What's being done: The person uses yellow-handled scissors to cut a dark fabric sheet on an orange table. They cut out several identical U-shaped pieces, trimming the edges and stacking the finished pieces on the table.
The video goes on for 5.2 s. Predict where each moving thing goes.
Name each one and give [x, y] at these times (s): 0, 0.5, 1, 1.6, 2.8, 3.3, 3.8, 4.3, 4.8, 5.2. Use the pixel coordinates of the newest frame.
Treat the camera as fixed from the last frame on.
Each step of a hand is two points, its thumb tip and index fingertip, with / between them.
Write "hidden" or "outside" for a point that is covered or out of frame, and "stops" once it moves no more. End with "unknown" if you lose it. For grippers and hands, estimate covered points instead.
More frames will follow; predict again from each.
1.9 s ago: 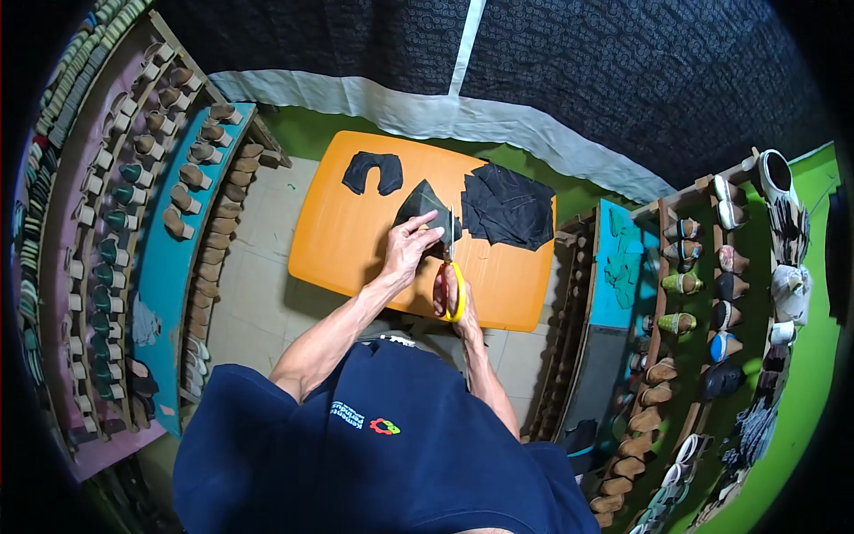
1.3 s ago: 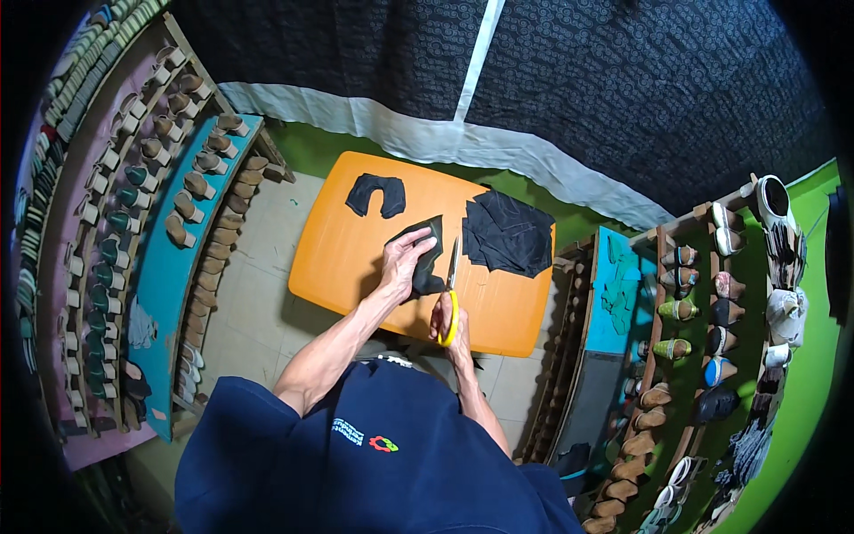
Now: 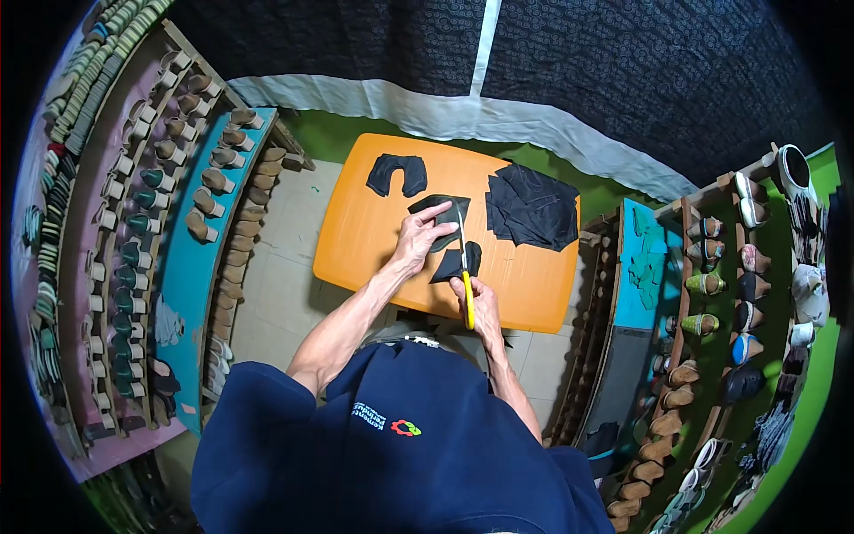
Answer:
yellow-handled scissors: [466, 271] [471, 270] [472, 285] [459, 292] [465, 286] [465, 288] [469, 285] [469, 283] [474, 283] [476, 281]
dark U-shaped fabric piece: [443, 218] [451, 229] [431, 238] [433, 234] [441, 242] [441, 235] [449, 240] [451, 241] [454, 246] [457, 251]
left hand: [455, 231]/[453, 204] [462, 246]/[461, 218] [442, 239]/[445, 227] [444, 246]/[451, 222] [453, 251]/[458, 221] [451, 242]/[453, 217] [459, 247]/[458, 221] [460, 248]/[460, 221] [465, 254]/[464, 226] [467, 259]/[469, 229]
right hand: [452, 280]/[461, 293] [456, 275]/[463, 295] [460, 291]/[465, 311] [449, 302]/[451, 315] [451, 295]/[457, 310] [453, 300]/[459, 315] [454, 295]/[460, 309] [456, 292]/[461, 307] [459, 287]/[464, 304] [461, 284]/[465, 300]

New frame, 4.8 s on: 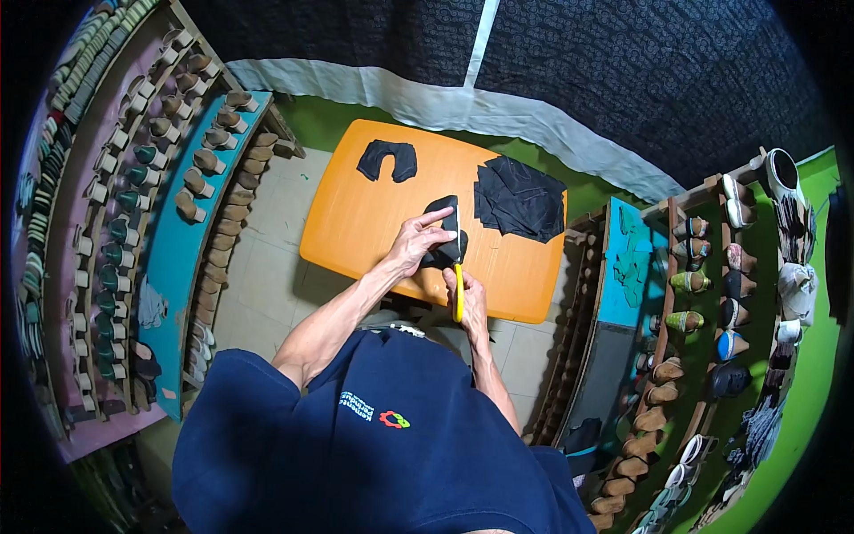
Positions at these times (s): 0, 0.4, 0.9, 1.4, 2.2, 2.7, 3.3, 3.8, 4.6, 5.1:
yellow-handled scissors: [459, 267] [462, 265] [465, 266] [481, 289] [488, 286] [490, 260] [509, 252] [493, 257] [452, 259] [451, 247]
dark U-shaped fabric piece: [442, 226] [445, 230] [448, 229] [371, 224] stops
dark fabric piece: [447, 251] [447, 251] [447, 251] [447, 251] [446, 301] [444, 282] [460, 285] [447, 234] [442, 183] [434, 189]
left hand: [451, 237]/[452, 210] [454, 242]/[456, 214] [459, 245]/[460, 216] [400, 244]/[380, 213] [465, 300]/[453, 297] [442, 267]/[438, 270] [454, 291]/[458, 286] [448, 244]/[454, 227] [450, 195]/[442, 174] [448, 205]/[438, 181]
right hand: [444, 270]/[449, 288] [447, 267]/[450, 284] [450, 264]/[454, 282] [468, 290]/[471, 309] [455, 306]/[481, 294] [468, 283]/[477, 277] [477, 260]/[494, 253] [459, 261]/[472, 264] [439, 261]/[438, 276] [439, 248]/[435, 264]

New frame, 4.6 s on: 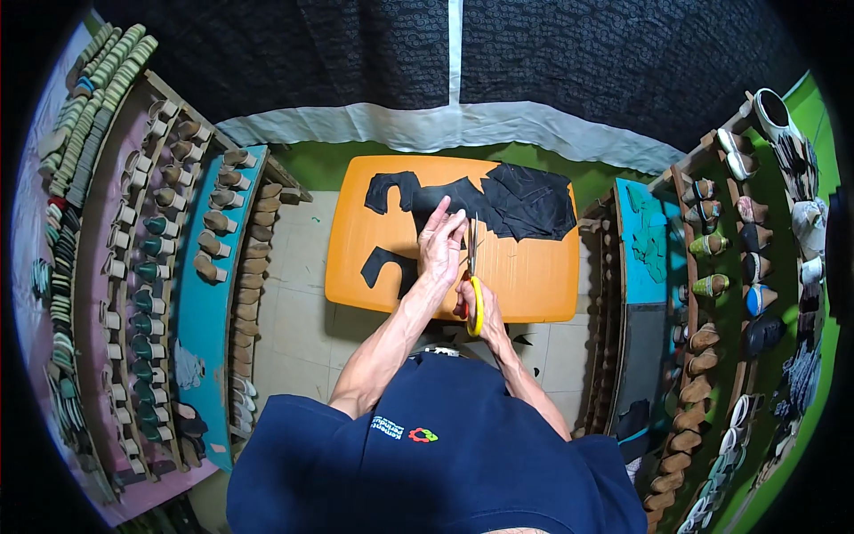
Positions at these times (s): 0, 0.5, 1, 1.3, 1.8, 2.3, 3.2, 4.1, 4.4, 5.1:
yellow-handled scissors: [472, 276] [470, 265] [472, 264] [473, 265] [474, 270] [477, 262] [477, 260] [478, 271] stops
left hand: [458, 216]/[447, 196] [459, 226]/[444, 205] [455, 223]/[443, 201] [453, 223]/[444, 200] [450, 221]/[444, 202] [460, 230]/[454, 210] [469, 228]/[460, 210] [461, 228]/[451, 202] stops
right hand: [461, 282]/[463, 295] [458, 269]/[458, 285] [460, 270]/[464, 289] [461, 272]/[470, 292] [464, 278]/[469, 296] [468, 266]/[470, 285] [467, 263]/[470, 288] [466, 279]/[470, 293] stops

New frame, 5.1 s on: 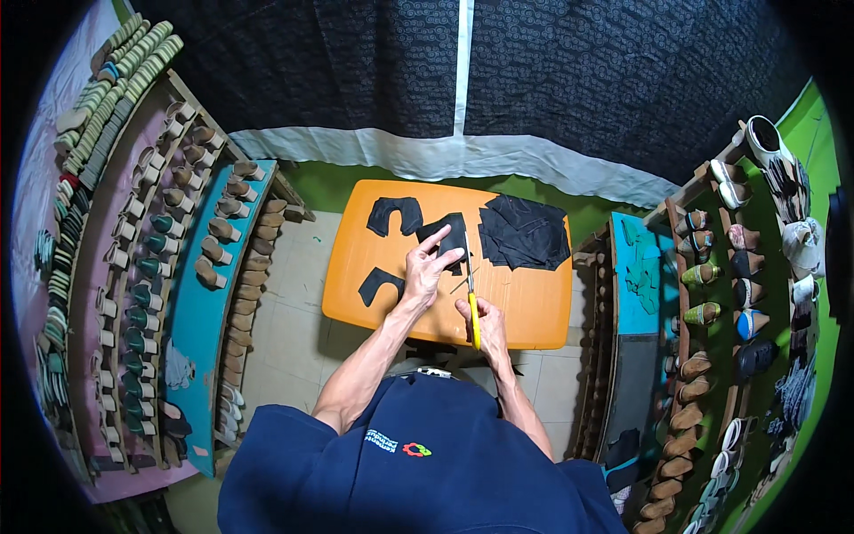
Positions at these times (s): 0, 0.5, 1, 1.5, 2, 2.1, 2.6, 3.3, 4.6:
yellow-handled scissors: [472, 292] [475, 290] [479, 294] [471, 323] [465, 318] [465, 318] [465, 315] [467, 307] [472, 305]
dark fabric piece: [444, 238] [452, 250] [455, 262] [431, 257] [438, 261] [439, 262] [441, 262] [446, 261] [446, 252]
left hand: [461, 255]/[451, 227] [466, 269]/[457, 241] [471, 281]/[459, 248] [441, 262]/[442, 243] [448, 273]/[450, 244] [449, 274]/[452, 245] [450, 273]/[453, 244] [456, 273]/[457, 244] [460, 261]/[455, 224]
right hand: [456, 301]/[466, 317] [459, 300]/[467, 316] [465, 301]/[472, 320] [462, 331]/[463, 341] [451, 330]/[460, 340] [452, 328]/[461, 340] [451, 326]/[464, 338] [453, 317]/[464, 331] [460, 312]/[464, 328]

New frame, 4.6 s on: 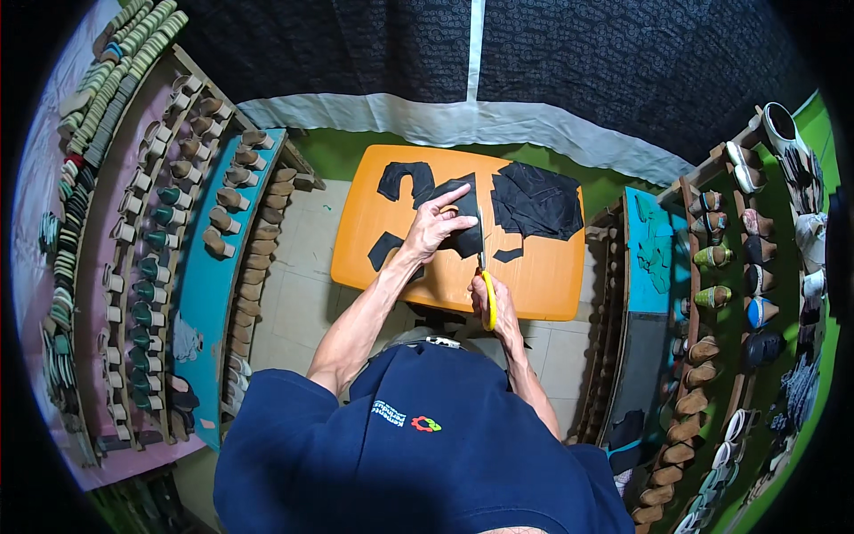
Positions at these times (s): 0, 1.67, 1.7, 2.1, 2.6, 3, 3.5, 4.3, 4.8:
dark fabric piece: [459, 214] [442, 216] [442, 217] [450, 225] stops
left hand: [473, 223]/[468, 186] [457, 227]/[464, 200] [458, 228]/[465, 201] [464, 237]/[471, 208] [460, 224]/[460, 198] [463, 228]/[460, 190] [468, 236]/[470, 200] [469, 239]/[470, 199] [460, 229]/[461, 203]

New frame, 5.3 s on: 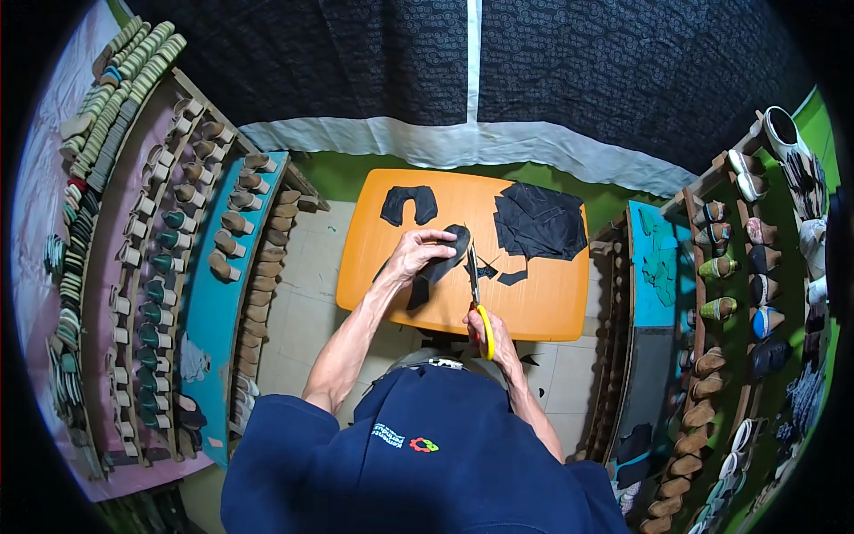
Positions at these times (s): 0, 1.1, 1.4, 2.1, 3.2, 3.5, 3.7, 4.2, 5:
yellow-handled scissors: [478, 303] [477, 299] [479, 300] [481, 300] [487, 299] [499, 294] [495, 300] [486, 305] [481, 306]
dark fabric piece: [446, 254] [450, 261] [450, 263] [456, 272] [450, 270] [436, 242] [431, 242] [464, 251] [460, 241]
left hand: [451, 253]/[453, 241] [456, 265]/[462, 253] [458, 266]/[463, 252] [463, 271]/[468, 256] [460, 272]/[468, 251] [434, 234]/[432, 224] [418, 244]/[414, 237] [459, 259]/[462, 237] [467, 265]/[469, 229]
right hand: [468, 312]/[472, 328] [470, 308]/[473, 326] [469, 309]/[476, 327] [474, 307]/[469, 323] [479, 305]/[487, 327] [488, 301]/[496, 324] [486, 305]/[492, 328] [477, 312]/[481, 331] [467, 316]/[478, 327]

